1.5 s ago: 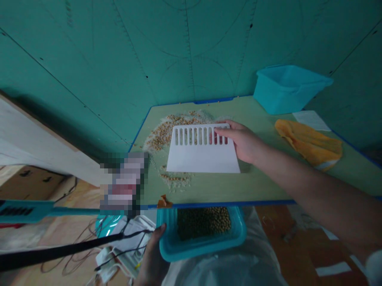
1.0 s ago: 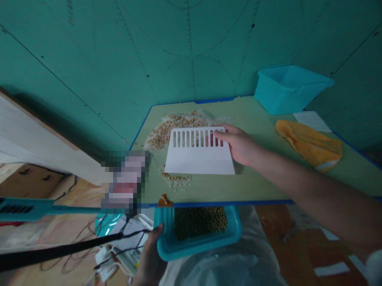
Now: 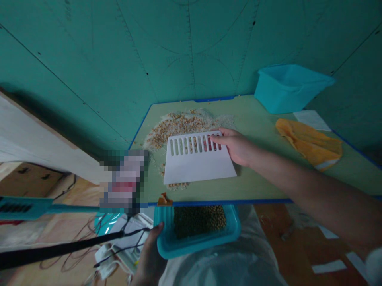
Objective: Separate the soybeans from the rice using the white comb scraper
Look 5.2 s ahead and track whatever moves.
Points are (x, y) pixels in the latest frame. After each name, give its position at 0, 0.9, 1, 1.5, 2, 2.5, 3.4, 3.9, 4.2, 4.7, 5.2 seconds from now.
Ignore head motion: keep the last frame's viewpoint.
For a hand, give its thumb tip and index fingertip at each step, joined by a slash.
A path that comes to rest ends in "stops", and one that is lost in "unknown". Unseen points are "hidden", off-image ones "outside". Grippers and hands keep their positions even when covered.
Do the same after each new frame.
white slotted comb scraper: (199, 157) (199, 161) (199, 162) (200, 164) (200, 165) (203, 163) (205, 164) (212, 157) (213, 160) (210, 162) (209, 167)
left hand: (165, 224)/(171, 214) (166, 224)/(170, 212) (166, 225)/(170, 212) (166, 225)/(170, 214) (165, 225)/(169, 213) (165, 224)/(163, 208) (165, 223)/(169, 212) (165, 224)/(168, 211) (165, 224)/(166, 209) (165, 224)/(168, 210) (167, 221)/(169, 210)
right hand: (208, 139)/(208, 135) (208, 143)/(208, 138) (208, 144)/(208, 138) (208, 145)/(208, 140) (209, 144)/(208, 140) (212, 141)/(211, 135) (215, 140)/(213, 135) (222, 134)/(220, 130) (222, 136)/(220, 131) (219, 139)/(216, 134) (218, 143)/(215, 139)

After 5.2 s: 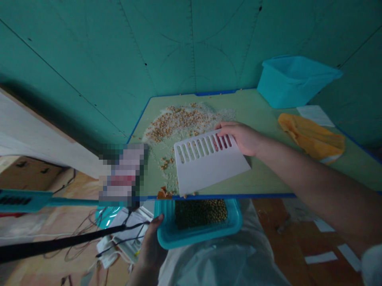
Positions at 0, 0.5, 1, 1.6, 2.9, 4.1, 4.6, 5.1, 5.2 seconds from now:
white slotted comb scraper: (209, 161) (209, 149) (209, 224) (213, 225) (213, 221) (210, 203) (215, 165) (216, 192) (200, 214)
teal container with green beans and soybeans: (198, 222) (200, 219) (173, 222) (175, 221) (177, 221) (189, 221) (194, 218) (196, 220) (192, 225)
left hand: (166, 214)/(168, 204) (167, 215)/(174, 205) (161, 216)/(169, 210) (166, 218)/(170, 213) (165, 217)/(172, 210) (163, 218)/(173, 208) (164, 217)/(173, 205) (166, 216)/(174, 209) (164, 220)/(170, 218)
right hand: (218, 138)/(216, 133) (221, 129)/(221, 120) (259, 247)/(249, 253) (255, 240)/(239, 253) (256, 239)/(237, 251) (251, 222)/(236, 227) (243, 173)/(229, 173) (250, 205)/(239, 206) (246, 231)/(230, 235)

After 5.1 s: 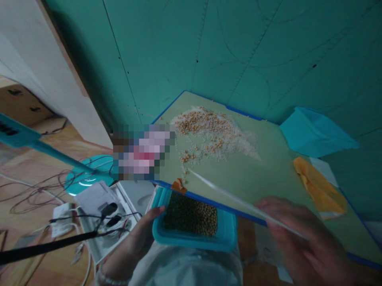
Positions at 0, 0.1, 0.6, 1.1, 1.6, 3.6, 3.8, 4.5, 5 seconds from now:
white slotted comb scraper: (239, 201) (220, 216) (204, 192) (239, 165) (243, 152) (234, 165) (233, 171) (233, 174) (230, 184)
left hand: (166, 206)/(174, 202) (164, 208)/(169, 210) (165, 206)/(174, 202) (166, 206)/(176, 201) (168, 207)/(178, 201) unknown
right hand: (273, 226)/(266, 222) (268, 249)/(256, 246) (234, 227)/(216, 221) (260, 187)/(250, 173) (263, 164)/(255, 157) (257, 175)/(249, 169) (261, 182)/(253, 176) (261, 188)/(251, 183) (261, 197)/(250, 192)

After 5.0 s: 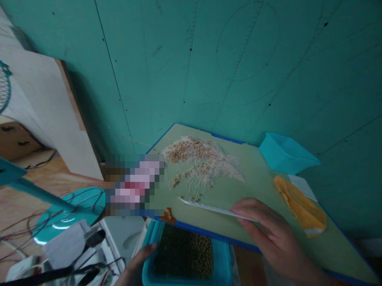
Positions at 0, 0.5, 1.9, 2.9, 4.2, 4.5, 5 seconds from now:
white slotted comb scraper: (215, 210) (217, 203) (213, 229) (258, 201) (248, 198) (236, 186) (235, 195)
right hand: (242, 220)/(231, 216) (243, 215)/(232, 210) (249, 241)/(238, 237) (281, 202)/(277, 194) (266, 187)/(269, 184) (251, 173)/(253, 171) (249, 179)/(251, 176)

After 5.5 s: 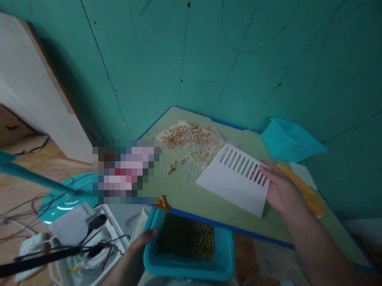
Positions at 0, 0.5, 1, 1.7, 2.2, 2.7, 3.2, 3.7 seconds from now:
white slotted comb scraper: (236, 179) (247, 170) (240, 176) (229, 184) (211, 190) (232, 157) (204, 153) (187, 148)
teal container with green beans and soybeans: (189, 243) (188, 243) (187, 243) (188, 243) (185, 242) (182, 241) (182, 241) (180, 243)
left hand: (160, 230)/(170, 220) (157, 230)/(167, 221) (158, 227)/(167, 219) (158, 226)/(169, 217) (153, 227)/(166, 217) (153, 233)/(160, 219) (151, 232)/(160, 218) (146, 235)/(161, 223)
right hand: (257, 167)/(258, 165) (265, 159)/(266, 159) (260, 163)/(262, 162) (250, 169)/(251, 167) (233, 173)/(231, 168) (246, 148)/(248, 144) (226, 149)/(225, 144) (210, 139)/(209, 137)

